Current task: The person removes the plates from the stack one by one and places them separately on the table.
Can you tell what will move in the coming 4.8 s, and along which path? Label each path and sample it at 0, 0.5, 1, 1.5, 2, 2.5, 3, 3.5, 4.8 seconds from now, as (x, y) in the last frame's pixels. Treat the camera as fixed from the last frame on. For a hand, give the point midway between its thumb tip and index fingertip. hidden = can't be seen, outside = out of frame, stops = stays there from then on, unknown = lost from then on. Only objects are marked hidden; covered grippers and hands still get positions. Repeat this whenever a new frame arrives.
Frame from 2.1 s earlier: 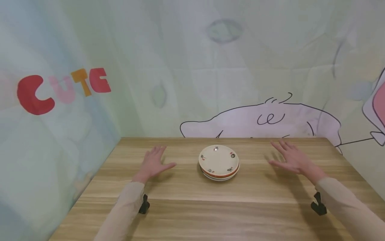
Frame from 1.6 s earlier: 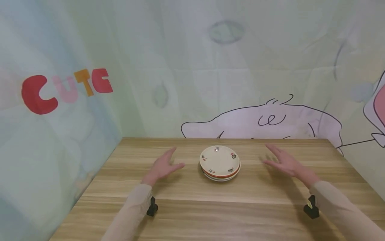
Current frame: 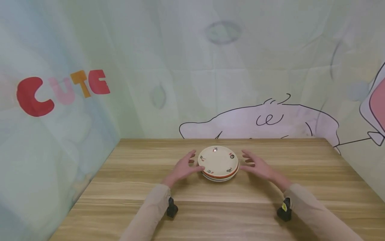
cream plate with small cartoon prints: (218, 161) (218, 161) (218, 160) (218, 160) (220, 160) (222, 161) (226, 161) (226, 160) (237, 153)
left hand: (193, 157) (195, 159) (198, 161) stops
right hand: (233, 157) (227, 158) (225, 158) (226, 158) (228, 157) (230, 156) (234, 156) (235, 155) (246, 150)

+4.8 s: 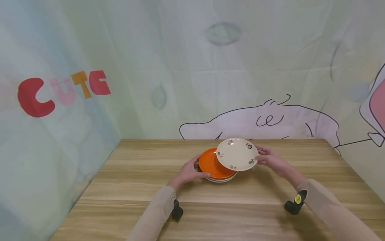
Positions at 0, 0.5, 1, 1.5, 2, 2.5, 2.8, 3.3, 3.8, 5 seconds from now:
cream plate with small cartoon prints: (237, 154) (244, 153) (252, 152) (259, 154) (260, 159) (261, 163) (260, 165) stops
right hand: (246, 151) (253, 150) (261, 150) (267, 153) (269, 157) (269, 161) (269, 164) (269, 167) (270, 169) (267, 155)

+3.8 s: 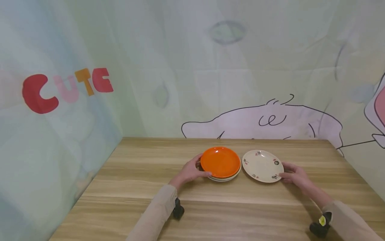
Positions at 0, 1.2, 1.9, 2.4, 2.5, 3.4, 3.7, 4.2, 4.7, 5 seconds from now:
right hand: (271, 169) (269, 155) (254, 152) (241, 153) (240, 153) (230, 156) (229, 158) (229, 159) (231, 157) (232, 157)

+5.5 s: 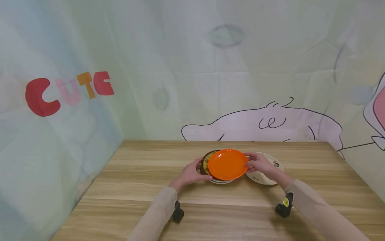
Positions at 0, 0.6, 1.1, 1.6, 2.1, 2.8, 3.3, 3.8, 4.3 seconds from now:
orange plate: (228, 165) (232, 162) (246, 158) (258, 157) (268, 156) (283, 159) (290, 160) (295, 162) (301, 163)
right hand: (236, 158) (241, 156) (254, 152) (267, 152) (277, 153) (292, 157) (299, 159) (301, 162) (312, 166)

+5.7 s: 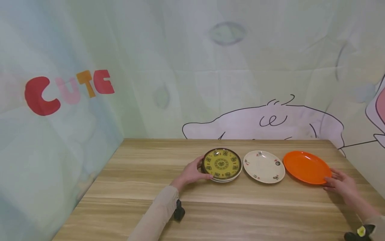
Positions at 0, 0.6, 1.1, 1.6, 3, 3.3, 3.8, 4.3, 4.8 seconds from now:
right hand: (318, 172) (318, 172) (317, 173) (321, 170) (255, 155) (245, 157) (236, 158) (231, 160) (230, 161)

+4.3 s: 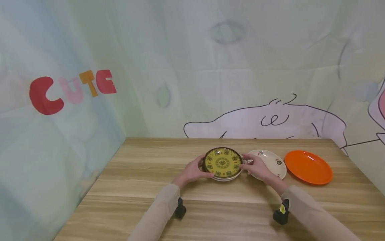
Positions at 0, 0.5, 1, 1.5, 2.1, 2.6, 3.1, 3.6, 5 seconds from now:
yellow patterned plate with brown rim: (223, 163) (223, 162) (223, 163) (224, 163) (226, 163) (227, 164) (231, 162) (241, 161) (268, 188)
right hand: (233, 159) (231, 160) (231, 160) (232, 160) (234, 158) (236, 158) (239, 157) (250, 156) (275, 176)

